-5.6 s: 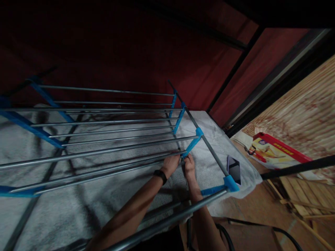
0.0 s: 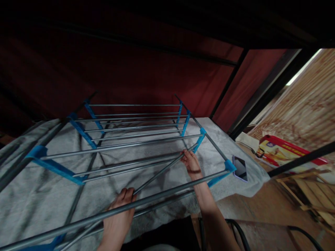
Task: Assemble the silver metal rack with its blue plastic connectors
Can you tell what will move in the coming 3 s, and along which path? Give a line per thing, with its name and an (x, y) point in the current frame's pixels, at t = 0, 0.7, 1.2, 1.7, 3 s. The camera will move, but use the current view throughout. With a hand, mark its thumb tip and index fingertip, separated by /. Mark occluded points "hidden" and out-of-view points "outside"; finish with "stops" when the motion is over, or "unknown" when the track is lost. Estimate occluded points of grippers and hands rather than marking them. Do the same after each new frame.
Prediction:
silver metal rod: (135, 193) (133, 174) (136, 167) (133, 164) (131, 159)
left hand: (131, 196)/(134, 192) (142, 170)/(142, 170) (146, 165)/(144, 163) (144, 162)/(152, 156) (162, 154)/(164, 153)
right hand: (185, 151)/(186, 154) (184, 147)/(183, 148) (184, 146)/(183, 148) (194, 151)/(194, 152) (201, 146)/(198, 141)

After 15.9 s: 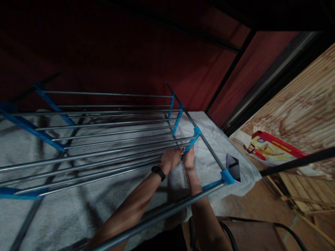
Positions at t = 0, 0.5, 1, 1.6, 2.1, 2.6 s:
left hand: (182, 154)/(180, 154) (183, 153)/(182, 151) (183, 153)/(183, 151) (183, 153)/(182, 152) (176, 157)/(175, 154) (177, 157)/(176, 155)

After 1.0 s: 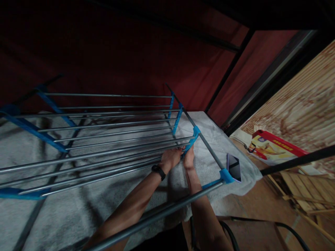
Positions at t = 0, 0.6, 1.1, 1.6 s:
left hand: (183, 153)/(183, 151) (183, 153)/(183, 152) (176, 157)/(175, 154) (177, 157)/(176, 155)

